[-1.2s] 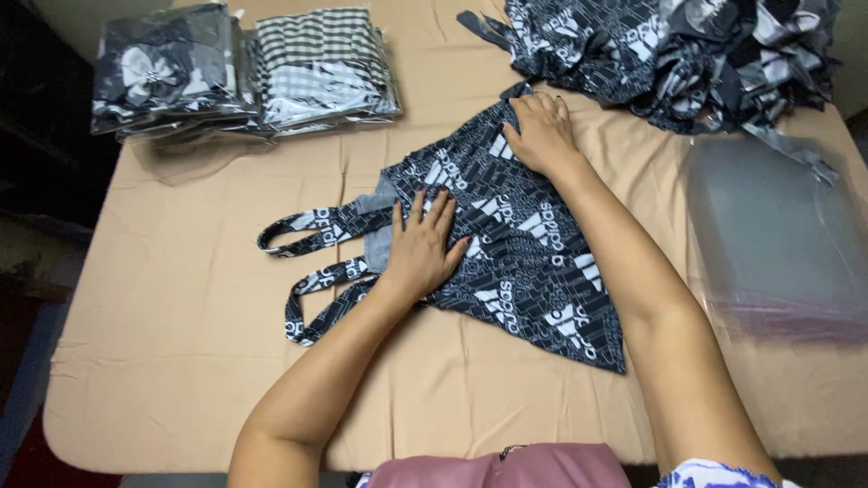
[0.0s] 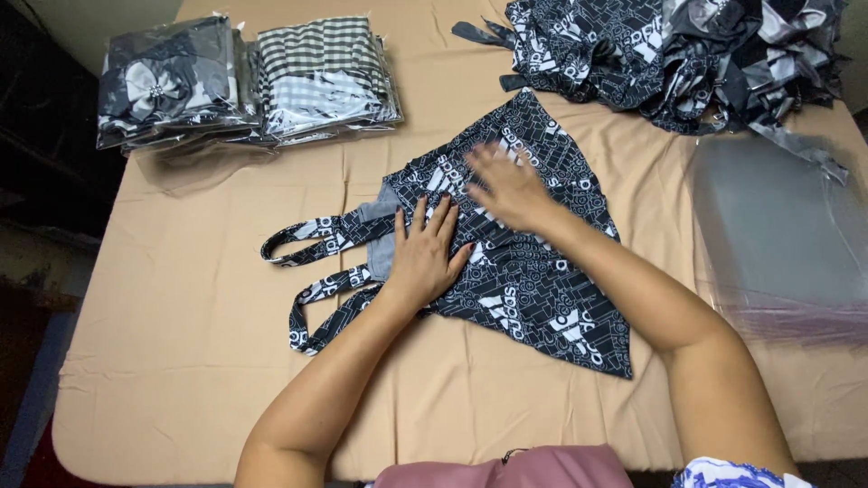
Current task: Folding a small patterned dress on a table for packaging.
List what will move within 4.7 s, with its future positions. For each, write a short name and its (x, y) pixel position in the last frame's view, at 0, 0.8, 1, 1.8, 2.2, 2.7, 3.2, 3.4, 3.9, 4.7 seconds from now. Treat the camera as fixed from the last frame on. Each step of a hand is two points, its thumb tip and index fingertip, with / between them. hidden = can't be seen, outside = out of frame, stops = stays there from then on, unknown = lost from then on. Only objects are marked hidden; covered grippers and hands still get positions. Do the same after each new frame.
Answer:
black patterned adidas dress: (494, 237) (490, 236) (489, 234) (481, 237) (480, 237) (479, 237) (478, 237) stops
left hand: (473, 246)/(455, 210) (471, 245)/(449, 202) (467, 236)/(446, 200) (352, 301)/(350, 272) (347, 293)/(343, 280) (242, 254)/(246, 289) (249, 276)/(253, 265) (234, 254)/(231, 253) (252, 290)/(239, 271) (241, 254)/(243, 246)
right hand: (467, 187)/(466, 157) (501, 212)/(503, 180) (503, 208)/(511, 176) (501, 209)/(509, 178) (502, 210)/(510, 179) (501, 211)/(508, 172) (500, 212)/(509, 174) (500, 211)/(507, 174) (501, 212)/(508, 173) (500, 214)/(505, 180)

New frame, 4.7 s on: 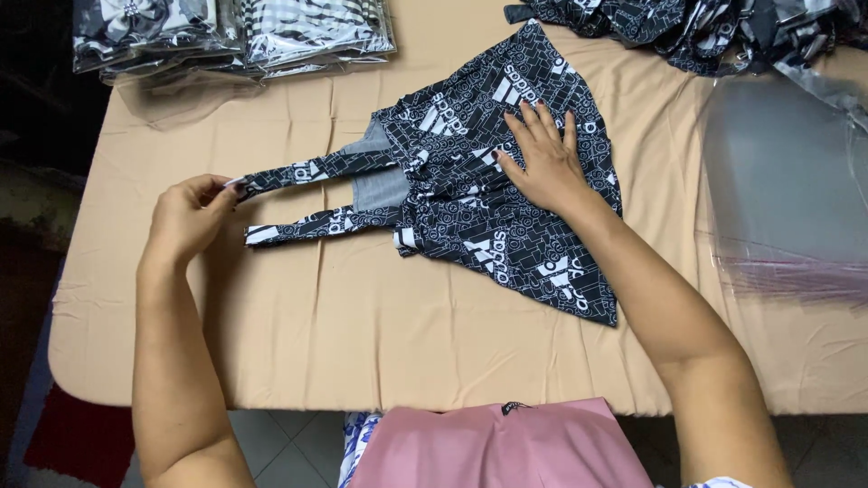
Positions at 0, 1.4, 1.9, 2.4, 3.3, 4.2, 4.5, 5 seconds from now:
left hand: (235, 195)/(238, 187) (446, 195)/(452, 159) (445, 195)/(437, 153) (415, 176)/(404, 132) (264, 127)/(265, 139) (505, 120)/(490, 123) (426, 147)/(428, 114) (429, 171)/(424, 130)
right hand: (498, 156)/(506, 121) (465, 200)/(470, 157) (489, 176)/(500, 135) (528, 145)/(547, 107) (525, 142)/(544, 100) (522, 144)/(542, 105) (522, 145)/(542, 105) (517, 131)/(514, 111)

